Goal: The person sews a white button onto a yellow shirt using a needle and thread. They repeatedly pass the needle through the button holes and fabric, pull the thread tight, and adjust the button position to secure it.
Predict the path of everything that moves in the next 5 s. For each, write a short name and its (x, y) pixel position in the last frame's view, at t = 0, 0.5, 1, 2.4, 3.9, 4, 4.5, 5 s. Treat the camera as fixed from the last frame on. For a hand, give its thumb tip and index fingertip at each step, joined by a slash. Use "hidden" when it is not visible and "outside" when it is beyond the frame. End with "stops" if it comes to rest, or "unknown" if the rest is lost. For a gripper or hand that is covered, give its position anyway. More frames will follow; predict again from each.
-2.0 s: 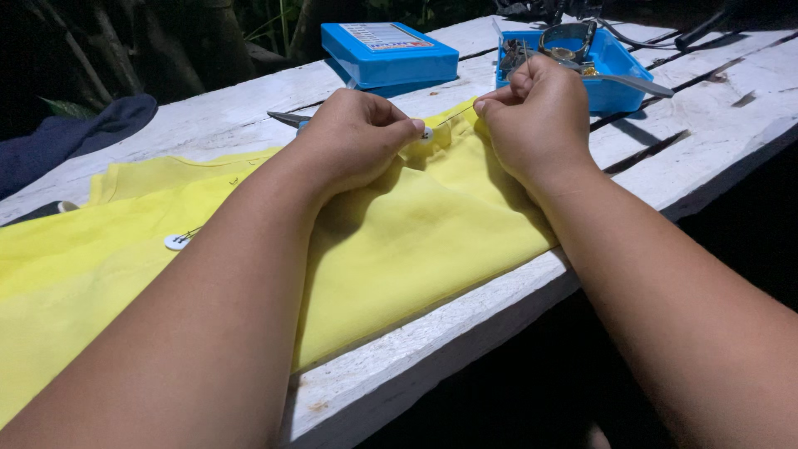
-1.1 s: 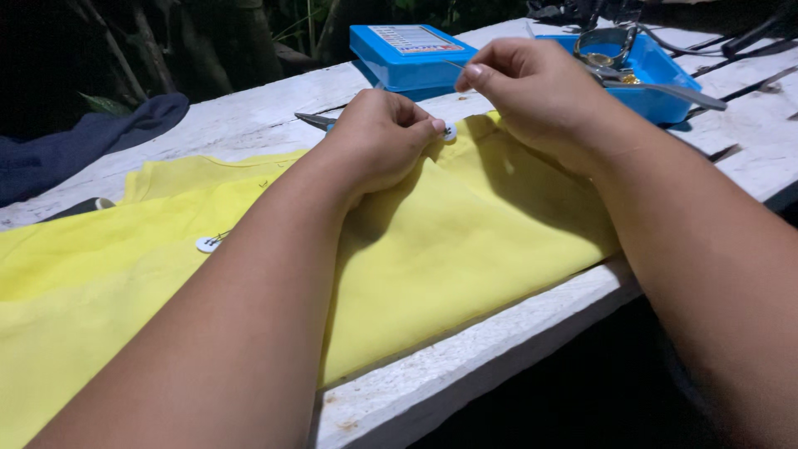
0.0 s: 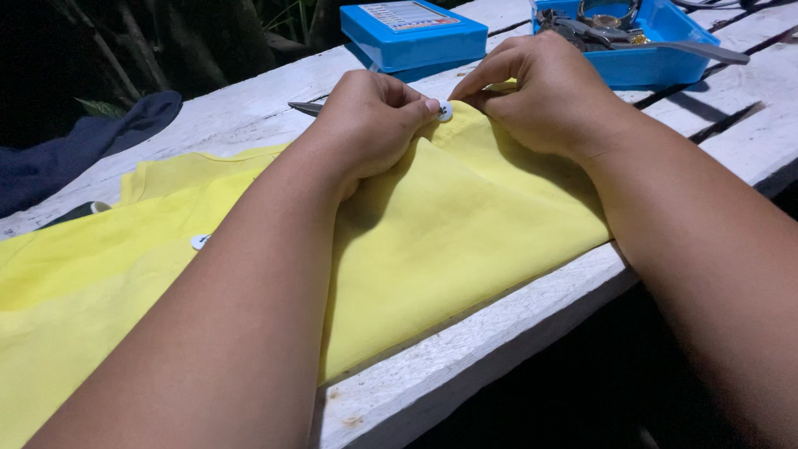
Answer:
white button: (444, 111) (440, 105) (444, 98) (442, 94) (443, 94) (443, 93) (443, 94) (448, 100)
left hand: (439, 104)/(429, 123) (434, 98)/(428, 119) (436, 91)/(430, 113) (434, 86)/(429, 106) (439, 87)/(432, 110) (436, 89)/(430, 112) (437, 86)/(432, 114) (443, 95)/(436, 112)
right hand: (474, 105)/(453, 91) (471, 102)/(461, 90) (471, 102)/(461, 87) (476, 108)/(464, 93) (470, 109)/(458, 96) (470, 110)/(460, 97) (474, 110)/(459, 95) (484, 105)/(472, 90)

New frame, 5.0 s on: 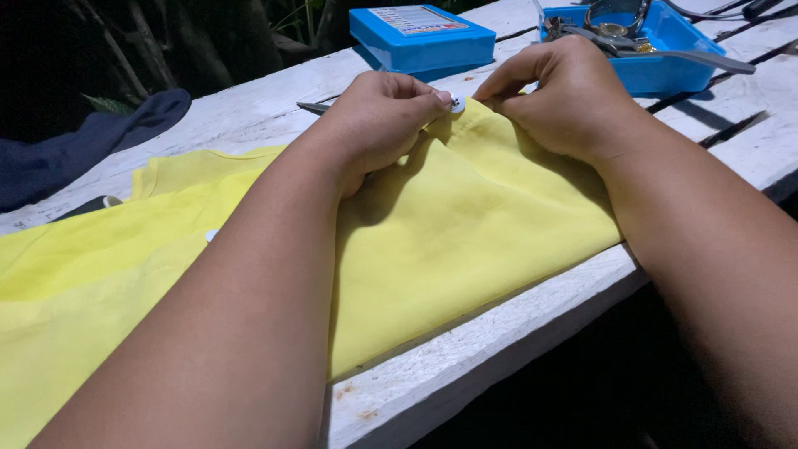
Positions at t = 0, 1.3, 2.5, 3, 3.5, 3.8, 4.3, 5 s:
left hand: (452, 98)/(444, 115) (455, 109)/(430, 85) (455, 104)/(431, 77) (452, 107)/(434, 85) (462, 103)/(449, 84) (454, 104)/(445, 89) (455, 105)/(447, 92) (459, 111)/(453, 102)
right hand: (491, 109)/(480, 95) (487, 119)/(475, 110) (482, 119)/(470, 108) (492, 123)/(473, 110) stops

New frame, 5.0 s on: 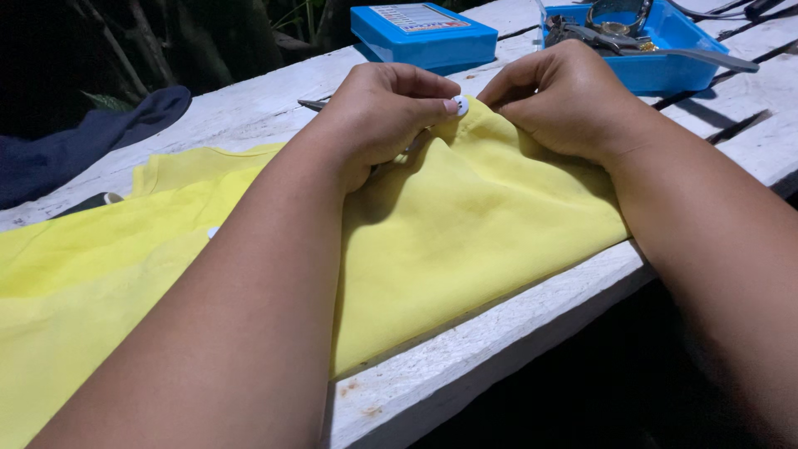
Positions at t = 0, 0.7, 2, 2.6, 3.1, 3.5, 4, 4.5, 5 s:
yellow shirt: (352, 251) (351, 250) (354, 253) (364, 250) (354, 252) (353, 253) (363, 253) (369, 257) (371, 257)
white button: (460, 106) (456, 103) (457, 120) (457, 119) (454, 114) (452, 117) (456, 117) (462, 119) (462, 122)
sewing needle with dark thread: hidden hidden (476, 98) (556, 20) (566, 4) hidden hidden hidden hidden
left hand: (463, 106)/(457, 97) (458, 100)/(455, 105) (462, 123)/(446, 128) (457, 122)/(444, 128) (456, 116)/(443, 121) (455, 119)/(441, 124) (459, 119)/(446, 123) (463, 121)/(449, 125) (464, 123)/(453, 127)
right hand: (493, 120)/(476, 106) (492, 120)/(477, 105) (492, 108)/(484, 96) (570, 29)/(569, 19) (563, 11)/(562, 11) (527, 19)/(545, 37) (511, 99)/(543, 71) (524, 86)/(563, 63) (535, 34)/(577, 56)

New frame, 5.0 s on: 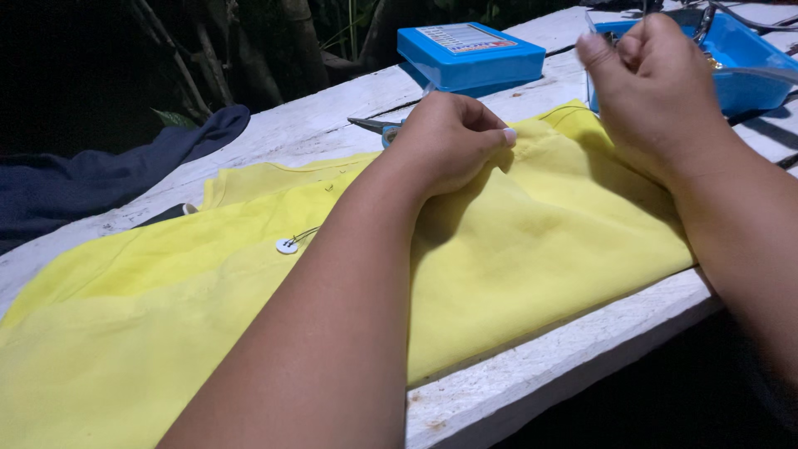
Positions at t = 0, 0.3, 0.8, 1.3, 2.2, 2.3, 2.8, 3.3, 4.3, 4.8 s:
yellow shirt: (418, 266) (416, 263) (421, 261) (425, 257) (431, 254) (431, 252) (437, 254) (413, 264) (408, 262) (407, 261)
sewing needle with dark thread: hidden hidden hidden (551, 53) (549, 55) (554, 51) (523, 82) (524, 80) hidden hidden
left hand: (513, 137)/(500, 140) (512, 137)/(499, 139) (509, 137)/(498, 134) (510, 138)/(499, 136) (519, 146)/(507, 143) (521, 143)/(505, 144) (519, 148)/(507, 150) (509, 133)/(501, 136) (505, 118)/(500, 128) (511, 118)/(505, 135)
right hand: (587, 49)/(631, 69) outside/(642, 48) (641, 25)/(624, 55) (560, 72)/(547, 60) (550, 66)/(563, 55) (557, 62)/(567, 53) (543, 97)/(547, 79) (535, 81)/(538, 73) (533, 122)/(523, 113) (530, 122)/(521, 117)

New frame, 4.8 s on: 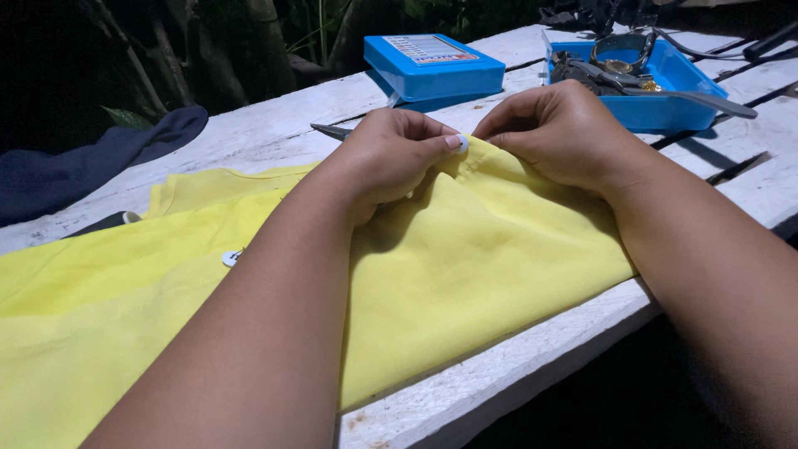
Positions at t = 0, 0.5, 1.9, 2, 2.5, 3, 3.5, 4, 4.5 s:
yellow shirt: (364, 277) (361, 277) (359, 280) (359, 280) (376, 271) (383, 263) (389, 258) (397, 252) (403, 254)
right hand: (485, 143)/(478, 138) (486, 141)/(478, 137) (488, 141)/(475, 131) (491, 143)/(477, 133) (497, 140)/(477, 134) (497, 143)/(479, 137) (499, 144)/(486, 140) (504, 146)/(486, 140) (499, 133)/(476, 131)

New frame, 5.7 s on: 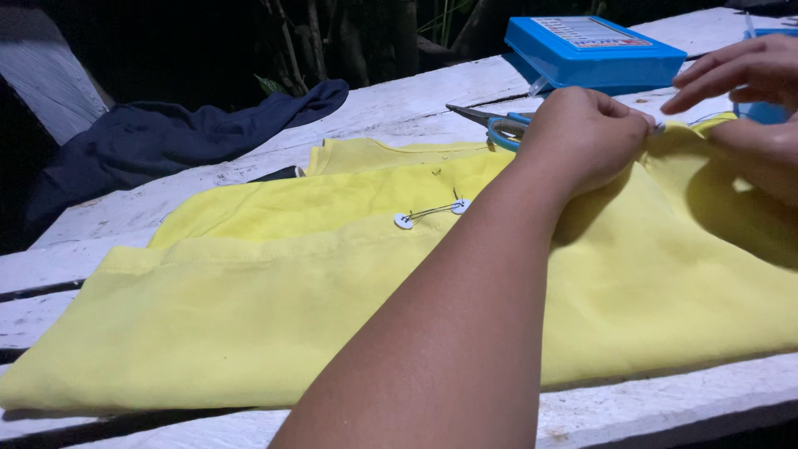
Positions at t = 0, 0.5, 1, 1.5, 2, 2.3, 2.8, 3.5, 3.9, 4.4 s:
yellow shirt: (544, 247) (546, 245) (544, 246) (544, 245) (550, 248) (553, 245) (561, 247) (569, 250) (537, 251) (528, 253)
sewing needle with dark thread: hidden hidden hidden hidden (668, 113) (654, 114) (671, 110) (754, 25) hidden hidden
left hand: (657, 124)/(632, 137) (652, 123)/(639, 131) (655, 115)/(641, 135) (657, 113)/(640, 134) (658, 124)/(633, 136) (653, 116)/(632, 125) (667, 110)/(638, 123) (651, 132)/(625, 139) (638, 128)/(618, 139) (645, 115)/(620, 132)
right hand: (716, 128)/(678, 109) (657, 137)/(672, 120) (660, 121)/(672, 111) (666, 99)/(671, 94) (680, 98)/(698, 94) (669, 107)/(675, 96) (684, 87)/(691, 94) (766, 45)/(754, 74) outside outside

